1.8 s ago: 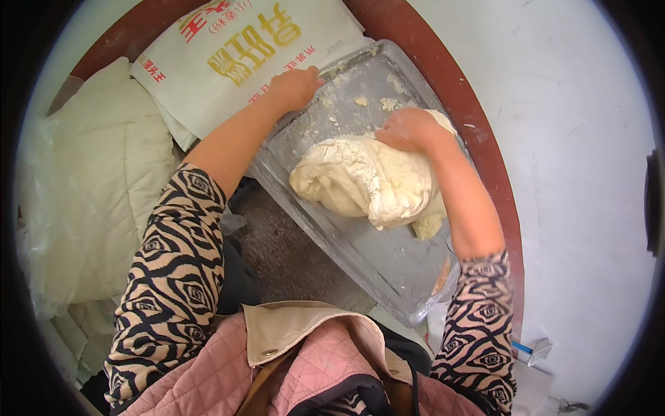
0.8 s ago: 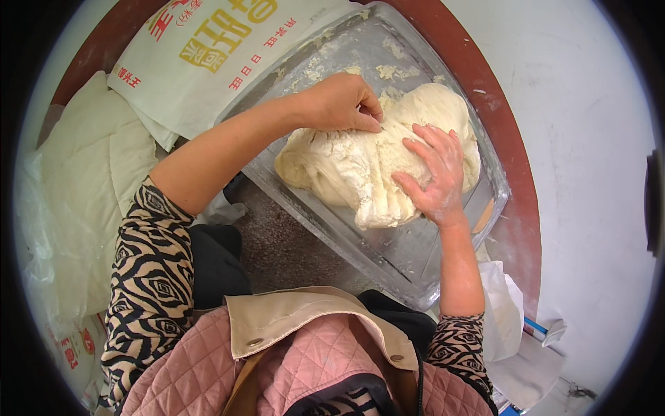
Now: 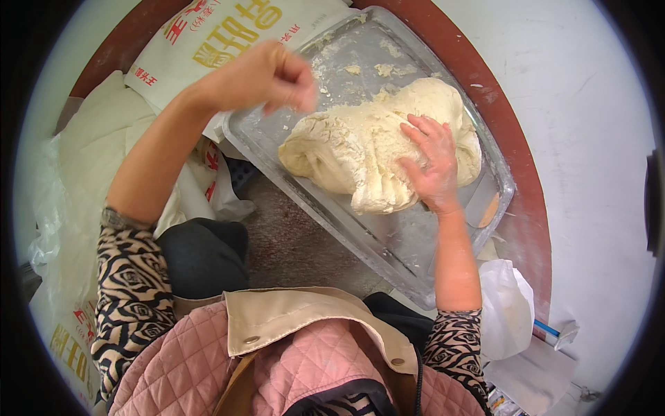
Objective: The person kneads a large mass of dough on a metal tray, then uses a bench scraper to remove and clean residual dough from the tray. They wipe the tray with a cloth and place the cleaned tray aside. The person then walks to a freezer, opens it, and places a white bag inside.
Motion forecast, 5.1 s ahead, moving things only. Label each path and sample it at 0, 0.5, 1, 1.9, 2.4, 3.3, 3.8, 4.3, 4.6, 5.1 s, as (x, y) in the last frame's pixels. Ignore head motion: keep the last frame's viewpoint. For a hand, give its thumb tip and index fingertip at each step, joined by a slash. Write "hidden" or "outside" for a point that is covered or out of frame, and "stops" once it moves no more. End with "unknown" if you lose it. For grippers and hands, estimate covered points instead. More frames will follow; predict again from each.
large mass of dough: (380, 146) (383, 143) (382, 136) (382, 141) (382, 141) (371, 132) (372, 135) (372, 138) (361, 153) (371, 147)
wooden-handled metal bench scraper: hidden hidden (491, 188) (491, 188) (454, 203) (453, 137) (480, 168) (441, 81) (428, 111) (492, 182)
left hand: (310, 111)/(301, 111) (282, 245)/(288, 234) (284, 75)/(271, 67) (278, 71)/(261, 66) (337, 257)/(360, 255) (339, 254)/(368, 258) (344, 256)/(369, 255) (344, 256)/(371, 258) (355, 254)/(381, 242) (337, 248)/(369, 257)
right hand: (398, 160)/(406, 131) (490, 130)/(484, 125) (483, 140)/(474, 143) (495, 175)/(500, 179) (461, 214)/(472, 212) (455, 152)/(461, 150) (492, 159)/(499, 159) (433, 80)/(427, 82) (442, 127)/(453, 111) (497, 181)/(506, 179)

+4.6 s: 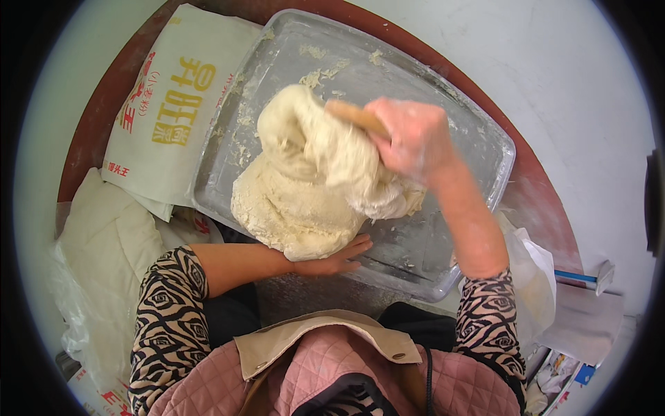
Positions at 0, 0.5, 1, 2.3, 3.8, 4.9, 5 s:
large mass of dough: (317, 177) (331, 164) (327, 156) (311, 144) (322, 150) (321, 121) (317, 118)
wooden-handled metal bench scraper: (355, 119) (468, 156) hidden (379, 182) (321, 237) (410, 212) (410, 212)
left hand: (345, 269)/(367, 252) (327, 267)/(359, 269) (317, 268)/(355, 266) (313, 254)/(346, 258) (194, 155)/(190, 148) (388, 165)/(407, 146) (383, 164)/(404, 143)
right hand: (370, 132)/(373, 111) (471, 155)/(481, 148) (385, 118)/(383, 112) (386, 164)/(385, 156) (351, 230)/(338, 228) (500, 288)/(503, 284) (497, 288)/(501, 283)

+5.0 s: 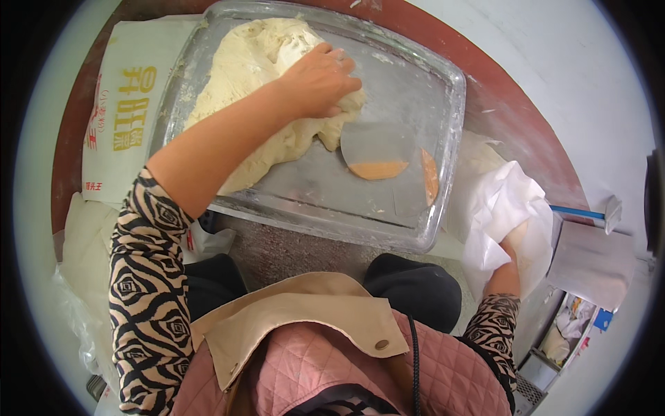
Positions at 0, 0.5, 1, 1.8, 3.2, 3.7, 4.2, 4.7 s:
large mass of dough: (255, 78) (256, 82) (288, 105) (287, 97) (255, 135) (277, 112) (285, 107) (278, 112)
left hand: (334, 108)/(353, 81) (335, 125)/(348, 93) (317, 48)/(304, 34) (198, 135)/(173, 94) (171, 118)/(166, 100) (172, 116)/(168, 98) stops
right hand: (501, 231)/(504, 226) (513, 250)/(518, 236) (505, 125)/(498, 104) (335, 33)/(337, 32) (257, 88)/(240, 81) (218, 188)/(181, 163) (312, 130)/(293, 108) (337, 123)/(337, 84)

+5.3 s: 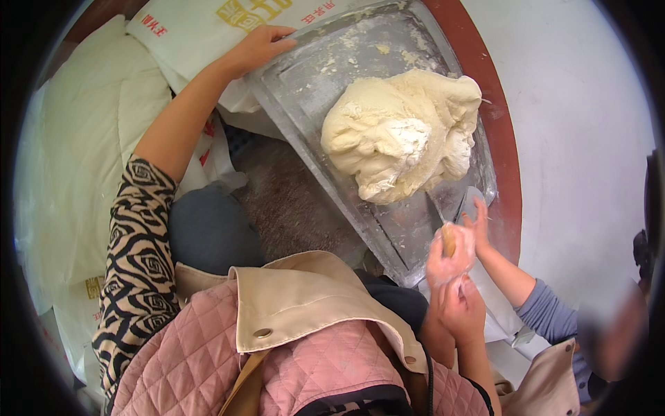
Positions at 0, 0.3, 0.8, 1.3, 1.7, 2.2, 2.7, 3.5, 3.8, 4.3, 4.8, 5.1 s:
large mass of dough: (403, 133) (403, 133) (409, 99) (404, 134) (398, 128) (420, 132) (429, 159) stops
wooden-handled metal bench scraper: (441, 225) (327, 181) (418, 144) (349, 152) (349, 142) (370, 93) (338, 141) (327, 83) (367, 43) (362, 68) (362, 85) (358, 90)
left hand: (293, 44)/(301, 37) (302, 46)/(310, 31) (301, 56)/(311, 28) (299, 53)/(313, 26) (298, 54)/(311, 29) (300, 56)/(313, 31) (302, 55)/(314, 30) (310, 45)/(316, 35) (308, 47)/(314, 37) (307, 51)/(309, 37) (345, 41)/(366, 18) (353, 38)/(373, 21)
right hand: (435, 232)/(438, 217) (337, 190)/(330, 172) (422, 147)/(428, 124) (357, 159)/(355, 146) (355, 157)/(350, 137) (368, 107)/(376, 92) (351, 162)/(345, 135) (348, 87)/(344, 67) (368, 61)/(367, 48) (366, 78)/(369, 64) (366, 99)/(366, 81) (363, 106)/(362, 86)

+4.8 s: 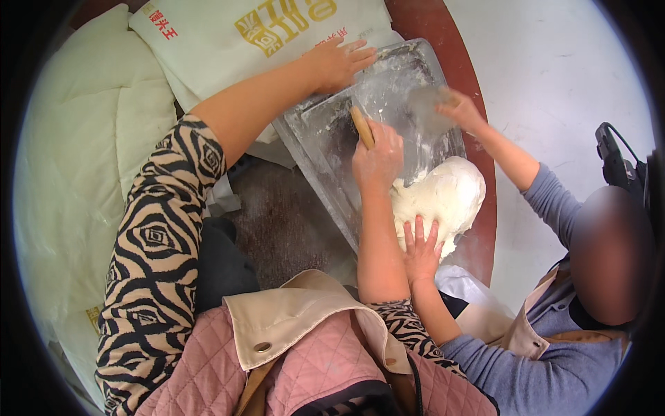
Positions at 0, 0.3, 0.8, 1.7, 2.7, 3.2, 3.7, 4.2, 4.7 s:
wooden-handled metal bench scraper: (361, 123) (357, 127) (350, 130) (324, 131) (312, 128) (311, 132) (331, 122) (339, 117) (350, 43)
left hand: (349, 76)/(373, 56) (357, 74)/(378, 59) (316, 58)/(321, 56) (310, 71)/(307, 76) (314, 73)/(311, 81) (313, 73)/(311, 81) (313, 74)/(311, 82) (312, 73)/(311, 83) (306, 70)/(310, 75)
right hand: (364, 137)/(367, 120) (361, 144)/(363, 125) (358, 145)/(360, 125) (336, 143)/(332, 125) (321, 146)/(320, 126) (320, 149)/(318, 127) (332, 138)/(333, 116) (337, 132)/(344, 110) (345, 64)/(351, 43)

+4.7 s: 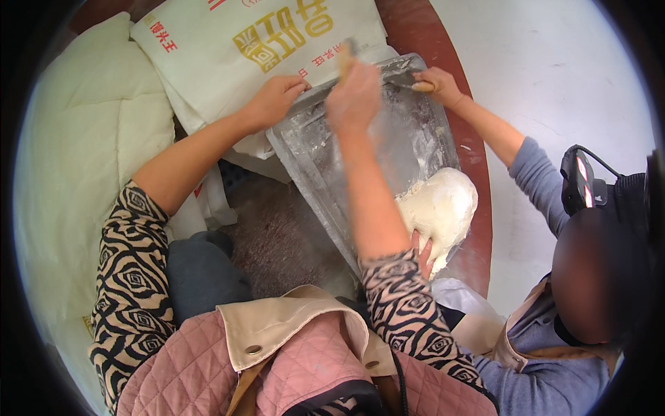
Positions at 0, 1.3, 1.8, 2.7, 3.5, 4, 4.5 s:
wooden-handled metal bench scraper: (346, 60) (366, 139) (363, 142) (363, 145) (375, 262) (406, 254) (412, 257)
white flour sack with gold and red print: (270, 44) (255, 35) (249, 32) (253, 31) (274, 38) stops
left hand: (303, 87)/(307, 91) (313, 57)/(316, 58) (317, 55)/(317, 54) (362, 36)/(355, 34) (408, 207)/(408, 205) (403, 231)/(407, 229) (405, 198)/(409, 197)
right hand: (341, 81)/(348, 60) (359, 155)/(382, 149) (355, 161)/(378, 150) (357, 163)/(371, 157) (371, 277)/(388, 267) (401, 270)/(413, 264) (406, 269)/(416, 266)

